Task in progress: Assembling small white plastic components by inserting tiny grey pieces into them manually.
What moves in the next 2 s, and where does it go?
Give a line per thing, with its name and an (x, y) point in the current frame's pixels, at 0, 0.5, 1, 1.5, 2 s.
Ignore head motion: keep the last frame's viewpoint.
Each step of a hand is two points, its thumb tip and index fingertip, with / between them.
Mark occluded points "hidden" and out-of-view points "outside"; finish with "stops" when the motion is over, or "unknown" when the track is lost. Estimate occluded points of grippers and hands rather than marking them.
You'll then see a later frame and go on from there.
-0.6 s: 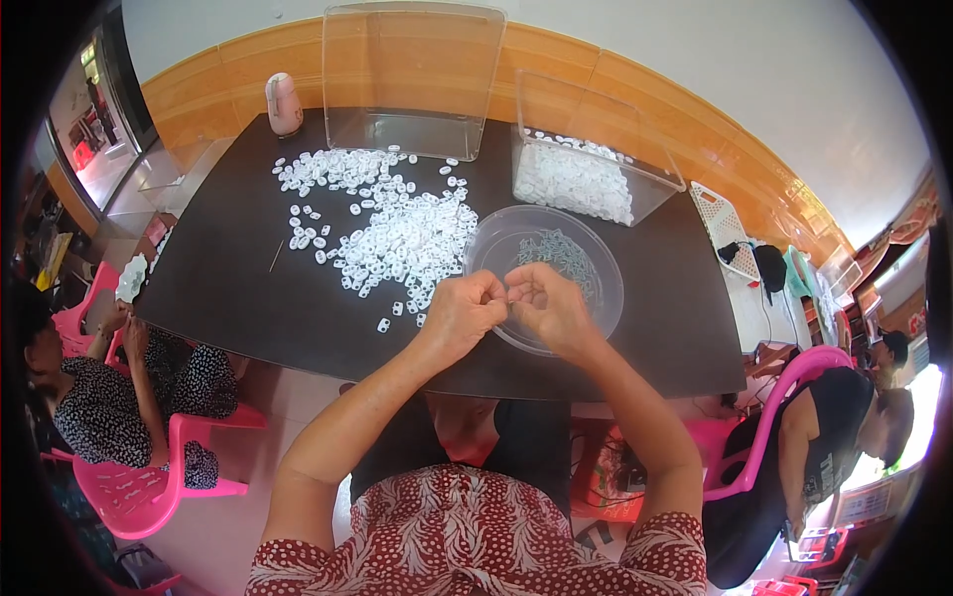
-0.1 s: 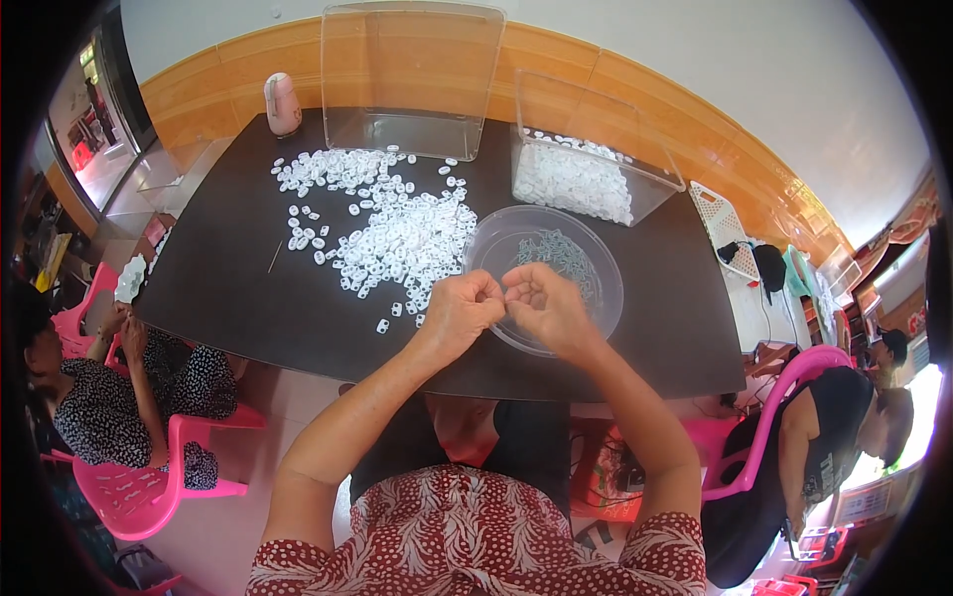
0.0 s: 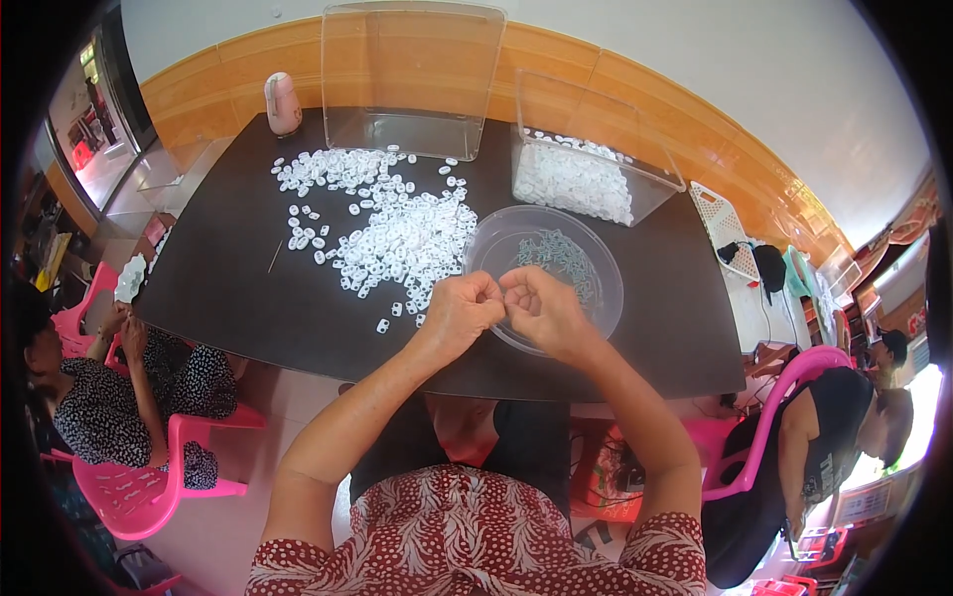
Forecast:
right hand: (511, 306)/(509, 282) (510, 306)/(510, 290) (511, 304)/(513, 308) (510, 308)/(512, 311) (515, 300)/(513, 294)

